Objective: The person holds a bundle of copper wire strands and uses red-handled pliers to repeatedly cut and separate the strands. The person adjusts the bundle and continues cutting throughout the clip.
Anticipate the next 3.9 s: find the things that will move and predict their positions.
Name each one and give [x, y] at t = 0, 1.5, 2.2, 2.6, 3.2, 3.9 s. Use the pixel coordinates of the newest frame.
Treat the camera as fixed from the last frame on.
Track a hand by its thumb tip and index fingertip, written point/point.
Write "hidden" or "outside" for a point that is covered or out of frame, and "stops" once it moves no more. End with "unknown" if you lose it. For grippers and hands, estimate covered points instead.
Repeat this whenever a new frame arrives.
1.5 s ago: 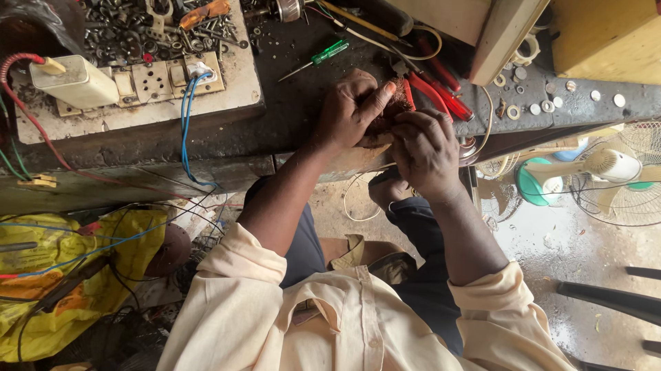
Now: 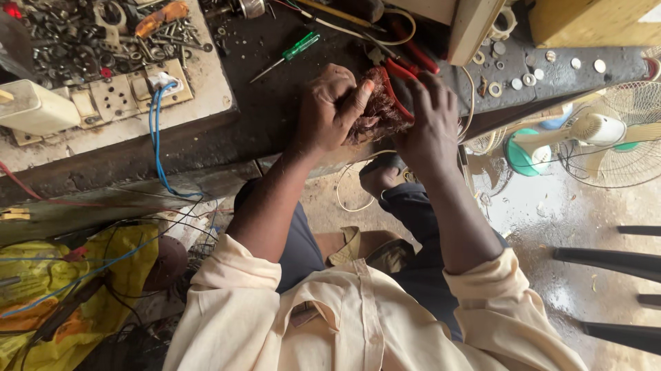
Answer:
red-handled cutting pliers: [396, 78] [376, 173] [379, 162] [375, 159] [367, 157] [397, 162]
right hand: [393, 132]/[414, 80] [371, 195]/[367, 176] [379, 184]/[371, 170] [371, 174]/[365, 161] [352, 167]/[341, 171] [384, 176]/[376, 165]

